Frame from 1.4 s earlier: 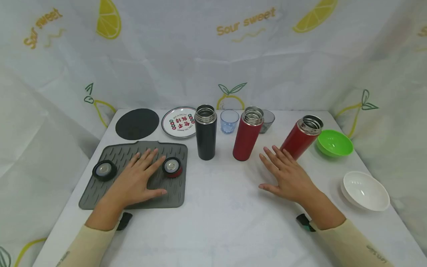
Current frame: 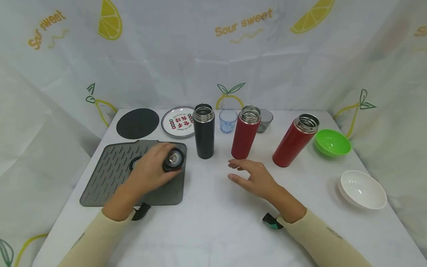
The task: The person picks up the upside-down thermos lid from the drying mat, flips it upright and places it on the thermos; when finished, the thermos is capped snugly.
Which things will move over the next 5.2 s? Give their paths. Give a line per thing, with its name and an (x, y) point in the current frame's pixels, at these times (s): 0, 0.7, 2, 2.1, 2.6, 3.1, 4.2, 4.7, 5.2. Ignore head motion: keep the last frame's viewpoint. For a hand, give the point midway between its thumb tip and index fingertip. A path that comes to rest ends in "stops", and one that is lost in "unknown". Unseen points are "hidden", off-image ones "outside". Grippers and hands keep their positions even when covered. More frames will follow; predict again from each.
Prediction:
black thermos lid: (174, 159) (221, 165) (202, 105) stops
left hand: (180, 160) (227, 163) (208, 103) (208, 103) (210, 105) (209, 108) (208, 106) (207, 108) (203, 105)
right hand: (233, 170) (227, 165) (210, 127) stops

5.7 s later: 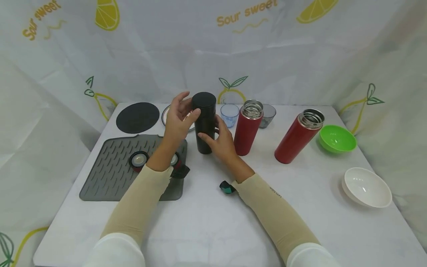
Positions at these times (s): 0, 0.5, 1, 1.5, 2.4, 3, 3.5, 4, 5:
red thermos lid with steel top: (139, 161) (139, 161) (139, 161) (139, 161) (139, 161) (139, 161) (139, 161) (147, 153) (226, 154)
left hand: (199, 100) (200, 100) (211, 100) (193, 101) (204, 107) (209, 104) (163, 147) (157, 153) (230, 151)
right hand: (211, 122) (211, 123) (210, 123) (210, 123) (210, 124) (210, 123) (215, 131) (219, 144) (231, 152)

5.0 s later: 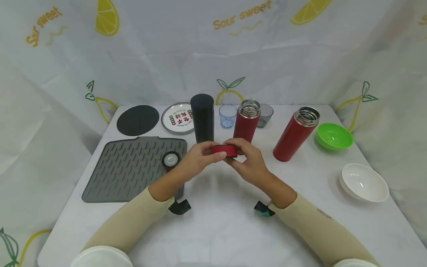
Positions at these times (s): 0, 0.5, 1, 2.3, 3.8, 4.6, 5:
red thermos lid with steel top: (225, 151) (243, 112) (251, 102) stops
left hand: (229, 150) (246, 112) (255, 102) (244, 101) (245, 105) (249, 106) (259, 102)
right hand: (230, 151) (263, 123) (254, 120) (251, 120) stops

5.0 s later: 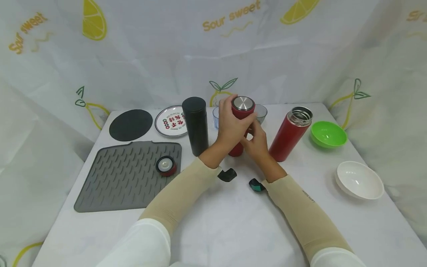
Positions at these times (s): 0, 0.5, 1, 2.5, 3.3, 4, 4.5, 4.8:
red thermos lid with steel top: (166, 166) (166, 166) (166, 166) (206, 160) (219, 158) (218, 152) (221, 150) (231, 145)
left hand: (252, 103) (248, 107) (246, 108) (211, 160) (226, 153) (225, 146) (229, 144) (237, 139)
right hand: (246, 124) (244, 124) (243, 122) (234, 149) (226, 156) (229, 148) (229, 145) (240, 141)

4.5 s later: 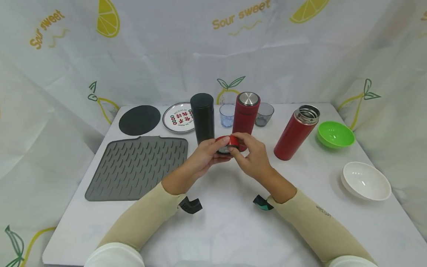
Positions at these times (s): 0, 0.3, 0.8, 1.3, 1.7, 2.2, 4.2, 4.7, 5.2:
red thermos lid with steel top: (227, 145) (237, 140) (288, 122) (298, 106) (297, 101) (297, 105) stops
left hand: (235, 141) (243, 136) (297, 120) (307, 103) (306, 99) (307, 103) (298, 106) (301, 101) (304, 104)
right hand: (235, 142) (246, 137) (323, 114) (294, 121) (292, 119) (292, 119) (294, 124) (293, 122) (294, 126)

